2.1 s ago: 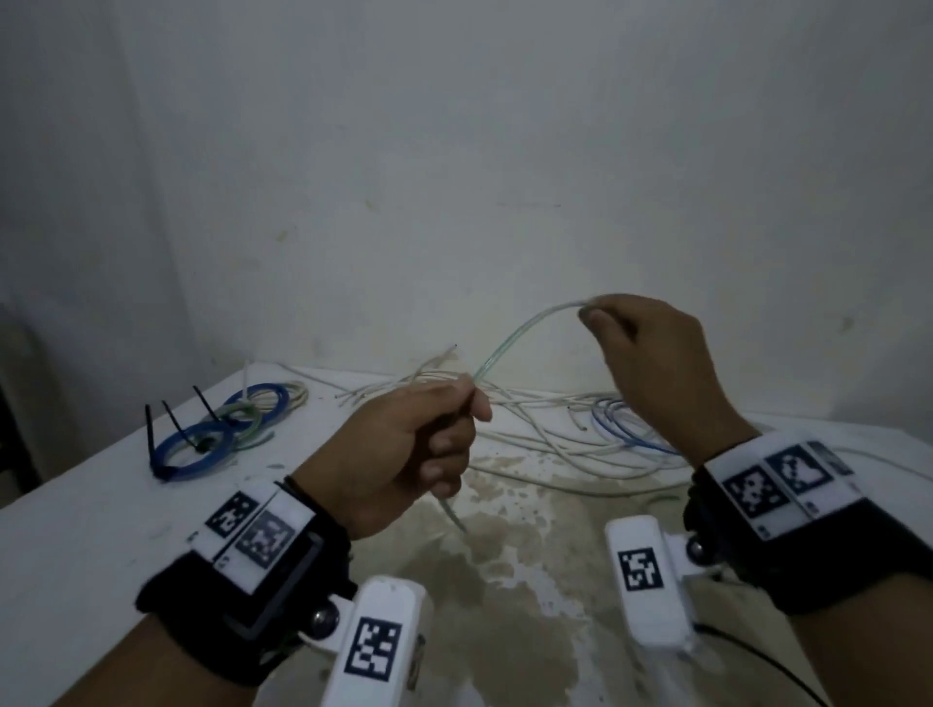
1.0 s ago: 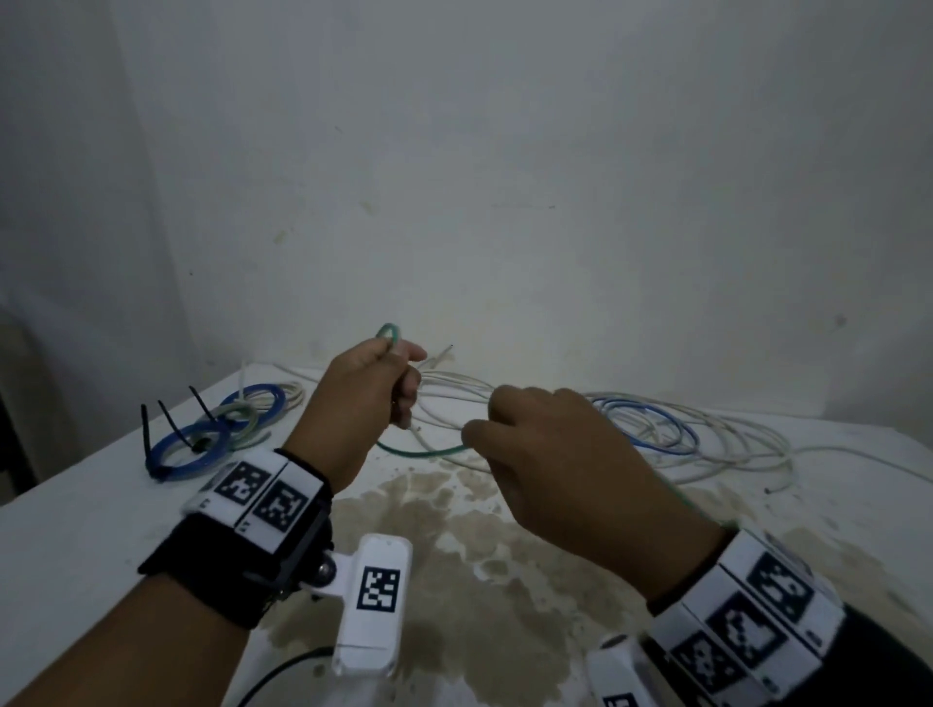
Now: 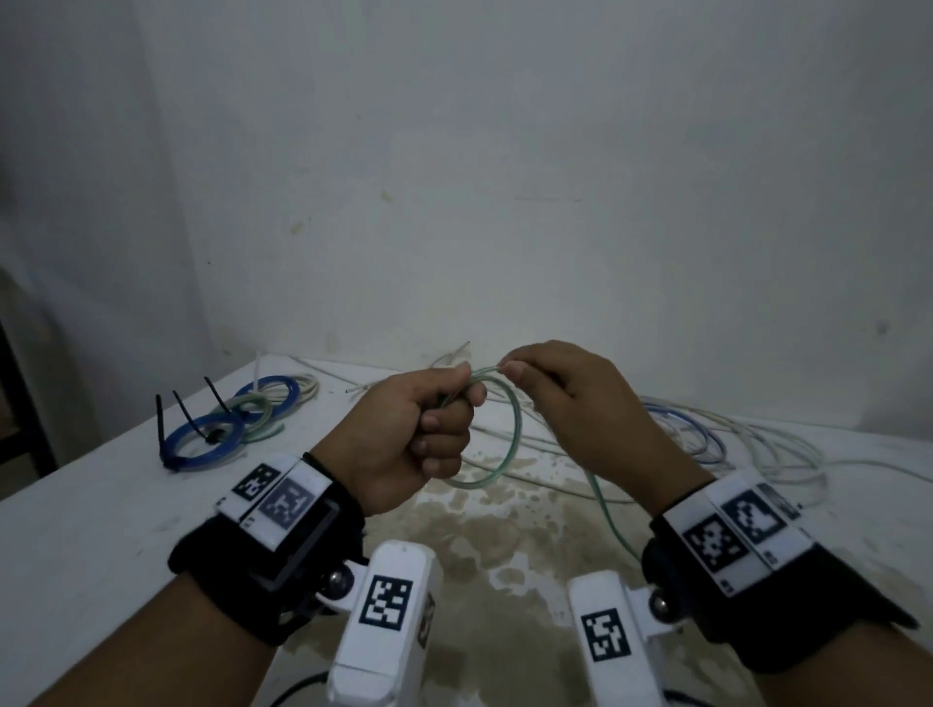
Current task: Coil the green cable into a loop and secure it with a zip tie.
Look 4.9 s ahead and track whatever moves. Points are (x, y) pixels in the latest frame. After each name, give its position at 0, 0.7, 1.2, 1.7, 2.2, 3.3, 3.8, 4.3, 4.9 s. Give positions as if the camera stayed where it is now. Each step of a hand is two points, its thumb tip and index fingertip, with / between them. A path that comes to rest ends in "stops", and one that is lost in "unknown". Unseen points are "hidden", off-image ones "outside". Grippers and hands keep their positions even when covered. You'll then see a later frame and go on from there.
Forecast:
green cable: (503, 423) (540, 418) (546, 417) (525, 388) (528, 393) (410, 318) (443, 352) (493, 441) (502, 366)
left hand: (469, 366)/(477, 397) (494, 346)/(516, 382) (498, 340)/(526, 375) (500, 378)/(528, 372) (496, 338)/(519, 372) (341, 270)/(356, 278) (384, 314)/(388, 324) (414, 340)/(423, 356) (487, 371)/(496, 398)
right hand: (510, 361)/(494, 369) (540, 345)/(524, 371) (541, 345)/(521, 365) (553, 326)/(533, 340) (549, 332)/(529, 353) (554, 452)/(505, 424) (568, 415)/(553, 415) (524, 431)/(522, 446) (492, 418)/(495, 428)

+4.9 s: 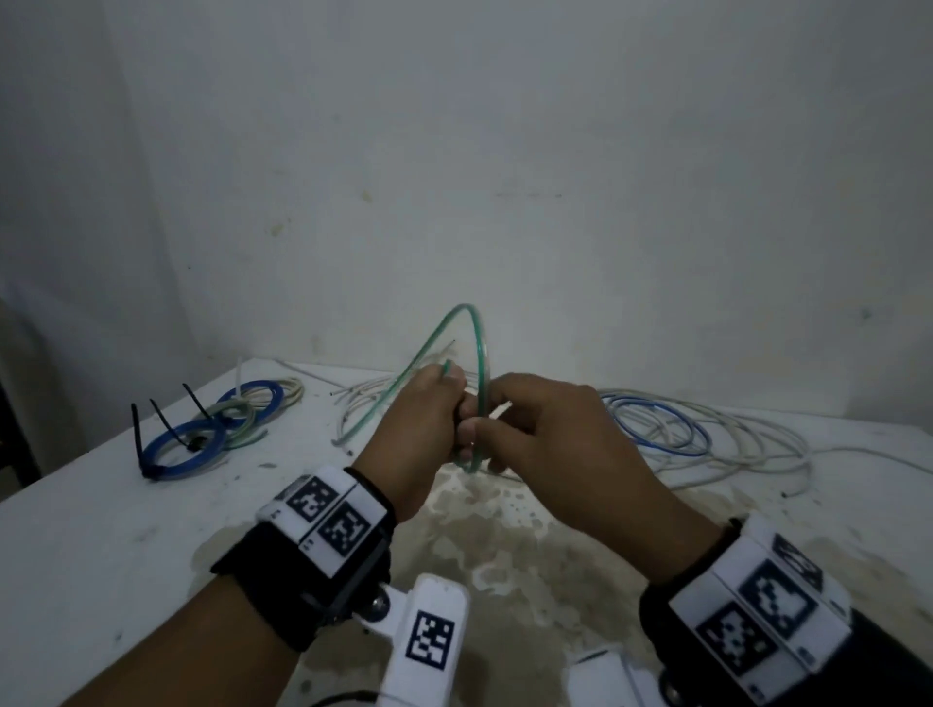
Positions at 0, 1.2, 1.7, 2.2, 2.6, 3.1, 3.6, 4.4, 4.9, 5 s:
green cable: (474, 364) (556, 401) (588, 434) (590, 433) (673, 377) (659, 401) (616, 424) (557, 446) (575, 456) (585, 449)
left hand: (461, 370)/(470, 397) (572, 427)/(604, 426) (526, 398)/(543, 376) (548, 365)/(562, 391) (529, 479)/(552, 503) (565, 453)/(575, 456) (625, 488)/(616, 492) (563, 396)/(561, 399) (562, 377)/(584, 383) (562, 371)/(591, 385)
right hand: (462, 417)/(466, 427) (558, 404)/(532, 424) (609, 418)/(583, 429) (644, 374)/(604, 384) (740, 328)/(714, 330) (714, 356)/(704, 352) (632, 391)/(635, 395) (562, 418)/(545, 447) (598, 416)/(557, 424) (613, 407)/(578, 405)

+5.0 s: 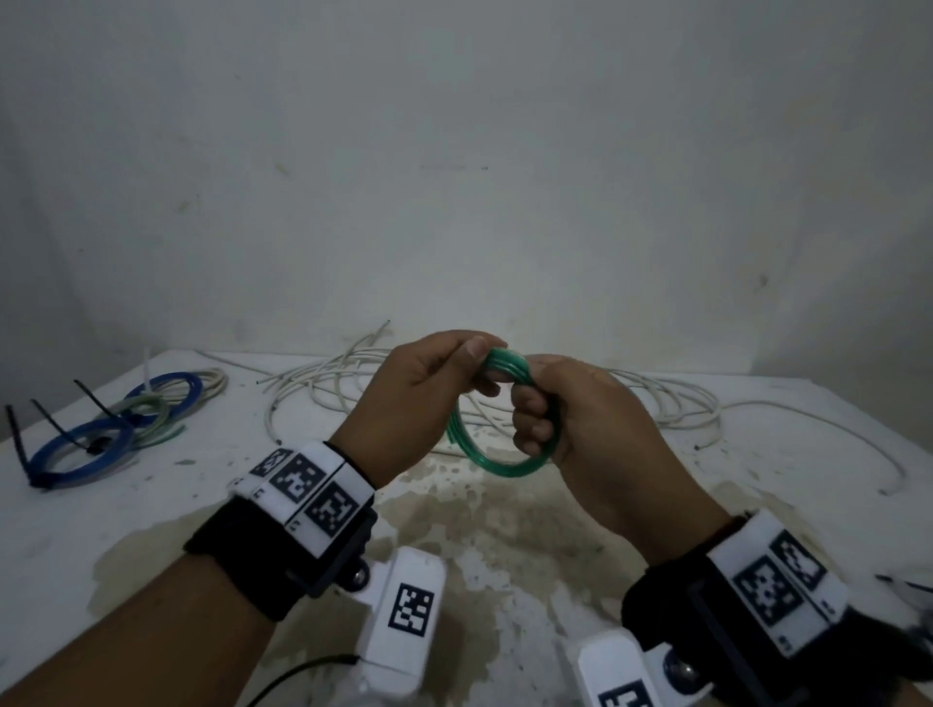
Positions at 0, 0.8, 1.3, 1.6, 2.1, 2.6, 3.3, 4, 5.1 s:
green cable: (501, 415) (563, 462) (714, 552) (705, 554) (672, 540) (644, 516) (482, 457) (487, 487) (496, 510)
black zip tie: hidden hidden hidden hidden hidden (924, 446) (522, 462) (459, 430) (509, 435)
left hand: (477, 340)/(505, 352) (547, 393)/(566, 409) (675, 477)/(709, 492) (654, 489)/(687, 495) (623, 490)/(651, 481) (590, 463)/(620, 464) (455, 435)/(470, 427) (466, 452)/(484, 438) (487, 454)/(503, 426)
right hand: (527, 373)/(494, 373) (578, 404)/(551, 378) (737, 493)/(718, 472) (876, 509)/(869, 525) outside outside (562, 474)/(571, 504) (491, 466)/(480, 469) (526, 435)/(509, 422)

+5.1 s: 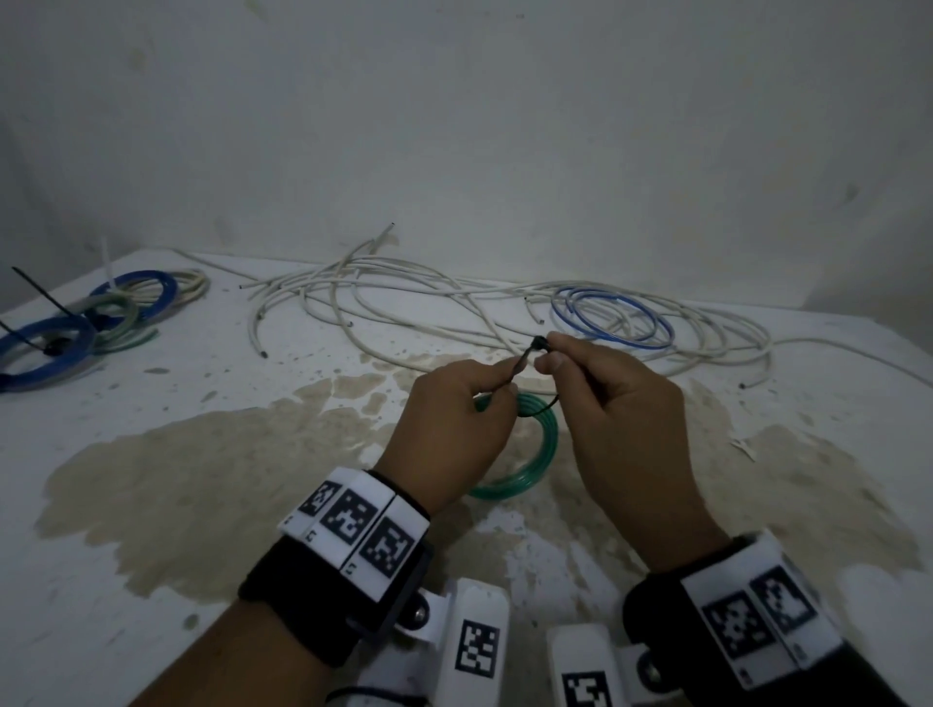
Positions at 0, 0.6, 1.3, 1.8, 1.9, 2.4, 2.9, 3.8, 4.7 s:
green cable: (513, 445) (513, 446) (512, 446) (516, 445) (520, 450) (524, 462) (526, 465) (530, 459) (536, 475)
black zip tie: (536, 357) (531, 362) (532, 361) (534, 363) (532, 368) (531, 378) (542, 377) (557, 359) (548, 367)
left hand: (507, 380)/(528, 347) (506, 378)/(534, 349) (505, 377)/(531, 347) (509, 374)/(533, 361) (513, 376)/(533, 388) (519, 384)/(539, 400) (520, 380)/(547, 385) (530, 385)/(533, 385) (538, 391)/(542, 401)
right hand: (560, 358)/(538, 341) (554, 360)/(532, 337) (551, 362)/(530, 336) (539, 364)/(533, 340) (533, 366)/(530, 344) (526, 374)/(525, 365) (534, 371)/(526, 383) (571, 345)/(559, 345) (552, 375)/(542, 383)

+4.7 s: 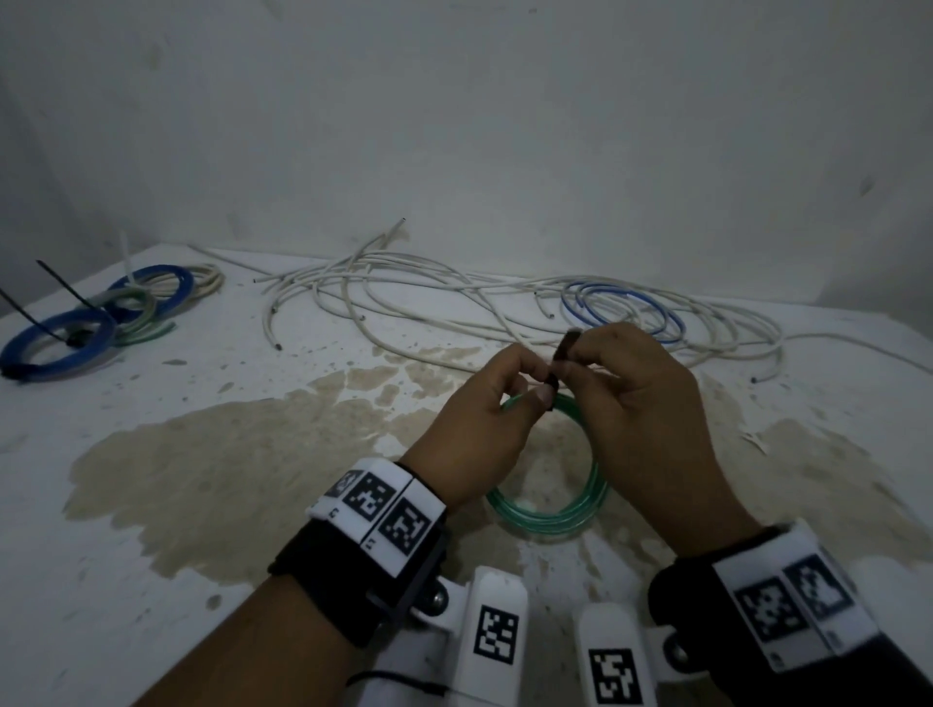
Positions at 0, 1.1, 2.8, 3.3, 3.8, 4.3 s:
green cable: (548, 464) (543, 418) outside outside (6, 376) (12, 375)
black zip tie: (561, 357) (480, 337) outside outside outside outside
left hand: (551, 382)/(555, 391) (499, 356)/(519, 381) outside outside outside outside
right hand: (565, 365)/(555, 373) (580, 365)/(562, 400) (298, 337)/(283, 361) (308, 341)/(293, 366) (311, 341)/(295, 364) (317, 340)/(302, 359)

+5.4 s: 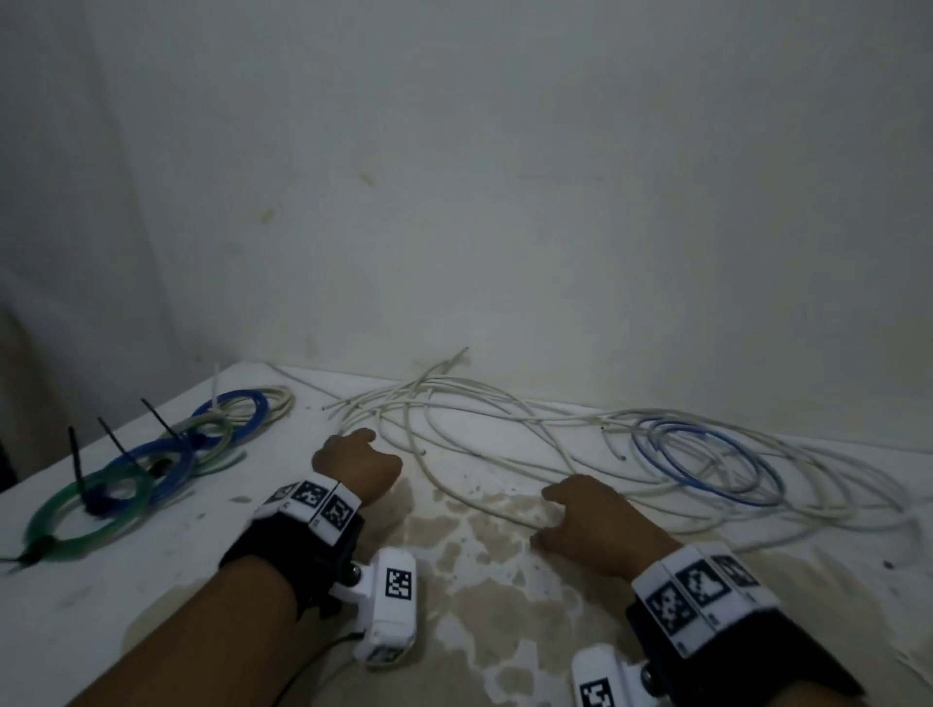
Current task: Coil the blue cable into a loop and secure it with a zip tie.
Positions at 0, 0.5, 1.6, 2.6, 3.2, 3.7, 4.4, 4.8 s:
white cable: (474, 504) (474, 504) (492, 503) (583, 261) (693, 318) (603, 450) (596, 518) (589, 517)
left hand: (397, 464)/(373, 436) (410, 442)/(370, 427) (423, 444)/(413, 438) (378, 183)/(386, 225) (457, 259)/(462, 263) (496, 312)/(541, 314) (428, 422)/(457, 420) (470, 415)/(461, 386)
right hand: (524, 532)/(538, 494) (569, 470)/(583, 468) (538, 535)/(560, 530) (803, 464)/(832, 487) outside (836, 414)/(803, 416) (789, 492)/(784, 493) (752, 471)/(734, 472)

